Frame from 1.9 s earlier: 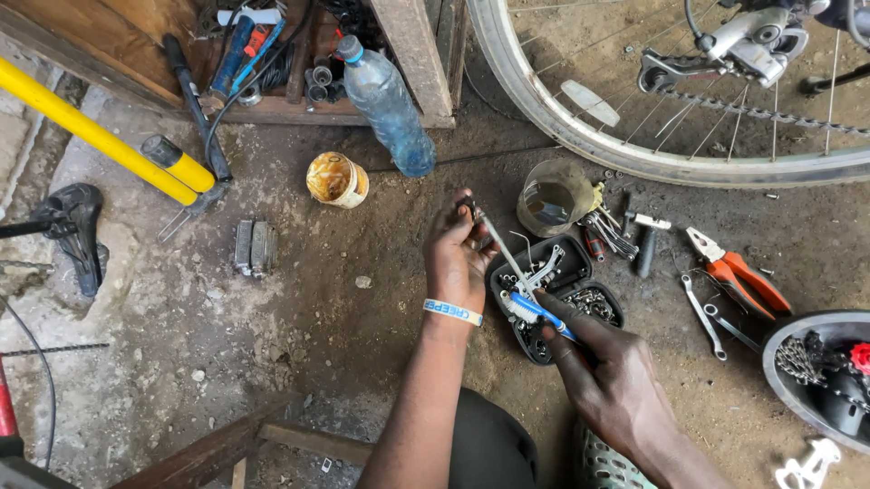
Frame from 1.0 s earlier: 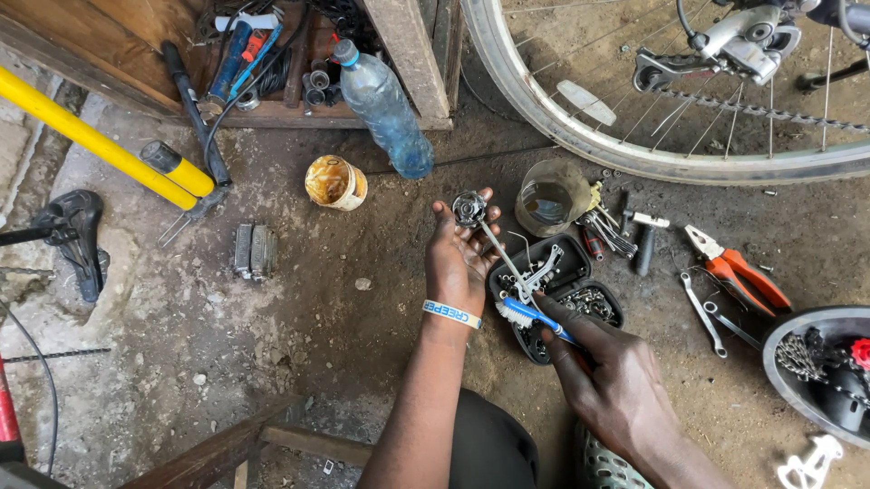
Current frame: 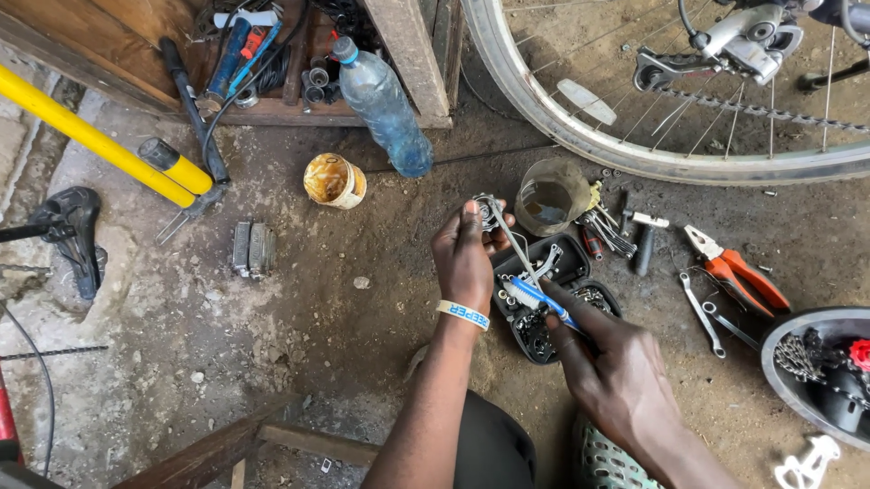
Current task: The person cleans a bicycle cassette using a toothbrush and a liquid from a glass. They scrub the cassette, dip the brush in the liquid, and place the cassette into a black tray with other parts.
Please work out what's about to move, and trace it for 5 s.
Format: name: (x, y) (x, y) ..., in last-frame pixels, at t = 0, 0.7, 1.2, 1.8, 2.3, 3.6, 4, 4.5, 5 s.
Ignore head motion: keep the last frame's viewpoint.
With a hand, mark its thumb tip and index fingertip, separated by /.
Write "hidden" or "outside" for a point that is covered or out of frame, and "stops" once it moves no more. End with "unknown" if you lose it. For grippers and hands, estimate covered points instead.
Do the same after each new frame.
small toothed jockey wheel: (484, 213) (482, 208) (477, 209) (479, 205) (475, 203) (487, 225) (493, 227) (498, 236) (512, 224)
blue and white toothbrush: (561, 314) (548, 320) (544, 318) (545, 316) (537, 322) (591, 321) (592, 315) (593, 321) (697, 347)
orange-handled screwdriver: (540, 288) (525, 292) (527, 296) (527, 293) (513, 297) (562, 288) (573, 282) (609, 276) (702, 322)
left hand: (471, 201)/(500, 204) (459, 211)/(495, 199) (459, 210)/(494, 191) (457, 202)/(497, 187) (453, 204)/(491, 186) (473, 204)/(511, 226) (481, 206)/(516, 231) (489, 215)/(506, 235) (498, 218)/(510, 226)
right hand: (555, 327)/(543, 283) (543, 333)/(528, 293) (538, 331)/(525, 290) (540, 334)/(525, 289) (529, 334)/(520, 290) (601, 332)/(571, 294) (605, 323)/(568, 287) (604, 328)/(570, 291) (686, 356)/(695, 340)

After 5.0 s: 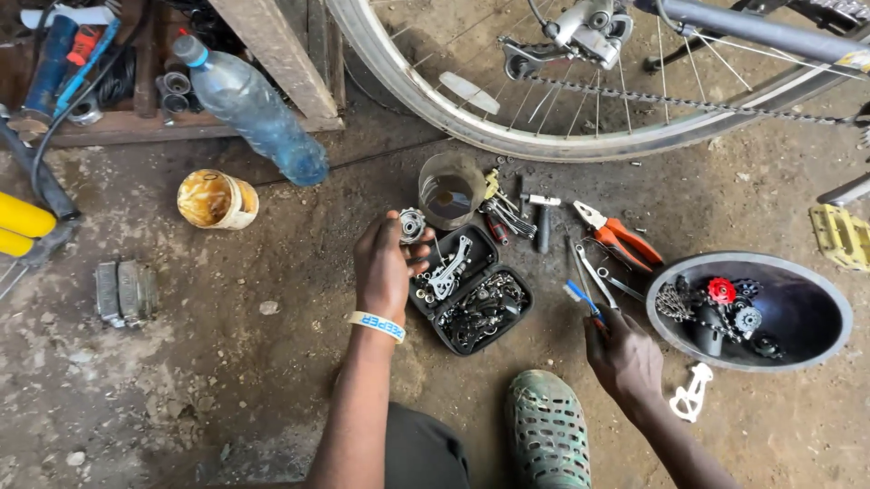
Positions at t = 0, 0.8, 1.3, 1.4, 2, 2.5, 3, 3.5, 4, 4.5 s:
small toothed jockey wheel: (411, 225) (371, 221) (374, 214) (377, 215) (377, 220) (360, 220) (374, 220) (363, 213) (370, 212) (369, 202)
blue and white toothbrush: (595, 311) (529, 239) (472, 178) (435, 212) (402, 225) (406, 241) (412, 228) (418, 235) (420, 215) (410, 218)
orange-handled screwdriver: (589, 293) (593, 319) stops
left hand: (396, 220)/(408, 228) (363, 224)/(371, 221) (361, 222)/(367, 214) (365, 224)/(373, 215) (366, 227)/(371, 214) (346, 227)/(347, 215) (361, 222)/(364, 213) (347, 225)/(350, 212) (358, 225)/(359, 207) (360, 219)/(357, 204)
right hand: (587, 322)/(593, 305) (460, 187)/(464, 181) (480, 195)/(479, 175) (443, 234)/(434, 214) (414, 236)/(403, 230) (417, 254)/(414, 250) (423, 240)/(417, 236) (434, 246)/(424, 244) (431, 229)/(425, 225) (422, 237)/(414, 234)

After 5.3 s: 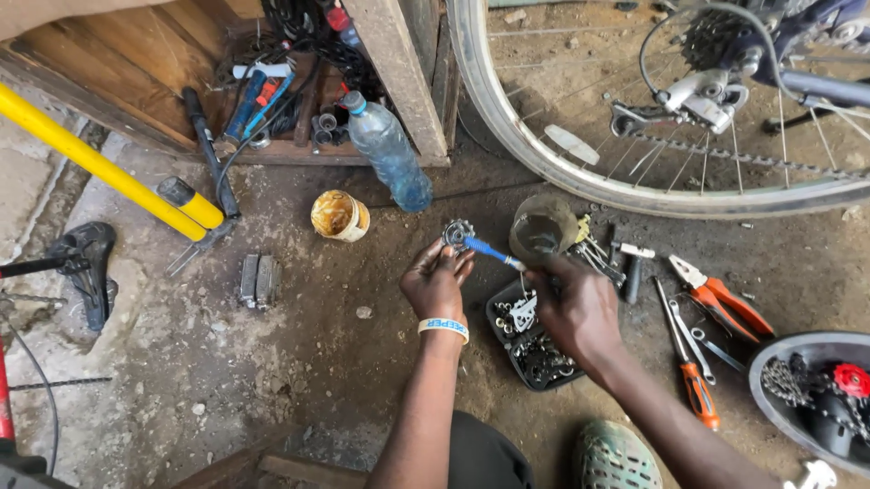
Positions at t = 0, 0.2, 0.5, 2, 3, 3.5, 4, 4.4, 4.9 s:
small toothed jockey wheel: (458, 235) (476, 233) (469, 242) (477, 247) (467, 248) (467, 244) (481, 248) stops
blue and white toothbrush: (518, 265) (507, 258) (501, 263) (566, 230) (522, 257) (533, 244) (534, 235) (523, 244) (533, 226)
left hand: (449, 248)/(448, 237) (465, 249)/(464, 237) (458, 254)/(456, 242) (474, 255)/(462, 238) (466, 260)/(455, 240) (467, 260)/(456, 237) (476, 260)/(468, 236) (484, 256)/(477, 241) (481, 252)/(472, 236)
right hand: (528, 280)/(520, 278) (516, 273)/(512, 270) (511, 273)/(507, 268) (574, 238)/(581, 237) (528, 269)/(528, 262) (544, 246)/(544, 246) (547, 242)/(546, 240) (534, 257)/(528, 257) (543, 234)/(537, 231)

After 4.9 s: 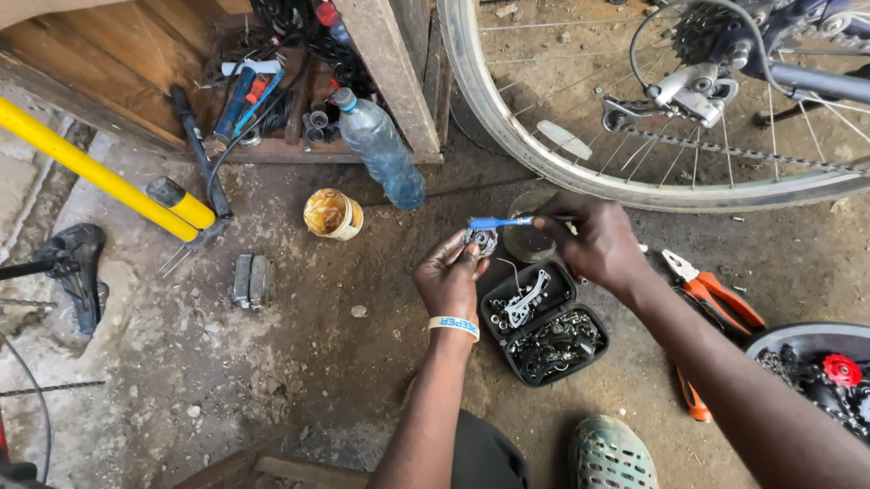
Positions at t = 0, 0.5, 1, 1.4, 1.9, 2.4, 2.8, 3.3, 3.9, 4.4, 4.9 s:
small toothed jockey wheel: (480, 239) (476, 240) (475, 235) (475, 238) (463, 232) (474, 234) (469, 232) (490, 241) (490, 242) (482, 238) (451, 234)
blue and white toothbrush: (527, 220) (522, 225) (523, 231) (506, 239) (520, 226) (516, 232) (540, 218) (521, 240) (529, 239) (533, 242) (571, 215)
left hand: (476, 247)/(467, 231) (472, 249)/(461, 232) (479, 246)/(462, 229) (474, 257)/(464, 236) (463, 249)/(450, 231) (476, 250)/(463, 231) (469, 251)/(455, 235) (485, 244)/(479, 227) (489, 240)/(471, 223) (479, 243)/(465, 234) (451, 238)/(435, 239)
right hand: (537, 228)/(532, 225) (544, 236)/(528, 228) (524, 239)/(521, 229) (515, 245)/(512, 241) (521, 250)/(516, 245) (527, 242)/(520, 238) (547, 226)/(544, 223) (528, 250)/(527, 241) (532, 249)/(532, 246) (537, 255)/(537, 247) (584, 224)/(588, 214)

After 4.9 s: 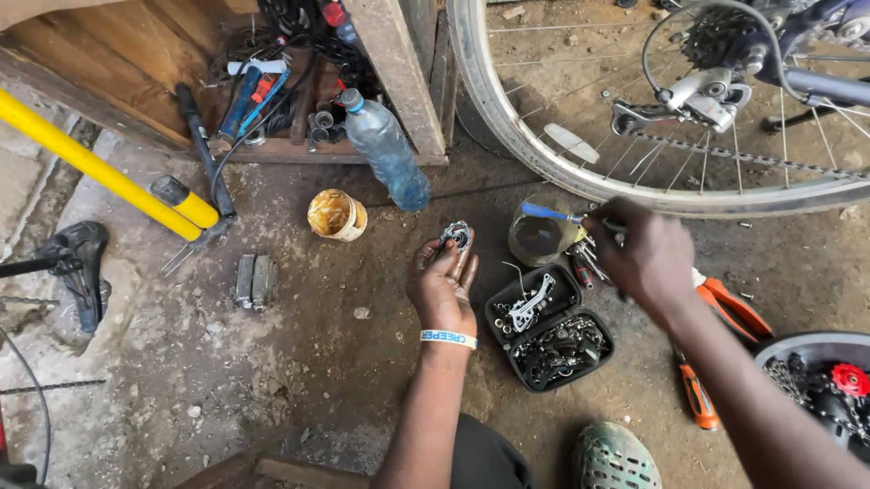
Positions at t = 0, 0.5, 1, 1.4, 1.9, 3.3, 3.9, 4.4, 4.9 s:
small toothed jockey wheel: (457, 236) (455, 236) (468, 230) (471, 234) (471, 232) (472, 243) (474, 241) (490, 245) (472, 244)
blue and white toothbrush: (578, 219) (580, 212) (583, 206) (512, 242) (527, 248) (515, 252) (551, 236) (541, 243) (577, 216)
left hand: (456, 240)/(440, 241) (454, 243)/(437, 241) (464, 240)/(450, 221) (471, 246)/(458, 230) (470, 247)/(456, 224) (461, 245)/(458, 236) (464, 243)/(458, 233) (479, 242)/(473, 231) (462, 242)/(456, 234)
right hand: (590, 228)/(594, 218) (543, 242)/(547, 241) (594, 205)/(602, 205) (518, 246)/(518, 242) (535, 262)/(536, 259) (521, 266)/(523, 264) (568, 242)/(568, 240) (557, 242)/(556, 245) (593, 221)/(595, 214)

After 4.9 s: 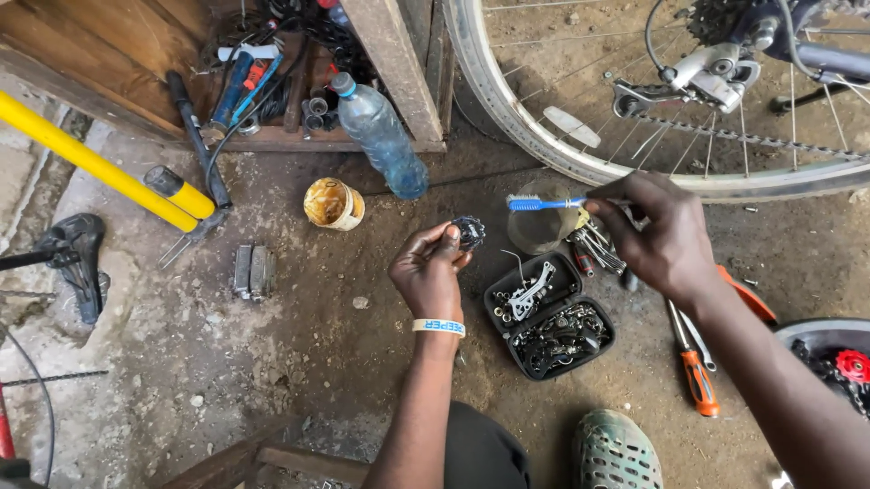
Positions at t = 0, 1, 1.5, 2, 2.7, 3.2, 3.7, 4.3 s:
small toothed jockey wheel: (468, 232) (492, 232) (494, 230) (473, 225) (525, 255) (534, 251) (473, 238) (466, 233)
blue and white toothbrush: (575, 202) (549, 198) (528, 204) (632, 220) (685, 276) (679, 325) (589, 312) (539, 315)
orange-handled screwdriver: (685, 342) (685, 342) (685, 342) (685, 342) (679, 321) (681, 333) (573, 319) (513, 298)
left hand: (457, 230)/(450, 223) (478, 229)/(474, 221) (481, 229)/(480, 222) (461, 225)/(457, 219) (530, 259)/(516, 241) (537, 256)/(531, 239) (472, 243)/(461, 230) (467, 235)/(457, 214)
right hand: (591, 208)/(593, 200) (528, 221)/(519, 234) (510, 236)/(515, 244) (598, 213)/(593, 230) (656, 309)/(682, 302) (672, 360)/(697, 356) (595, 324)/(586, 327) (532, 337)/(530, 291)

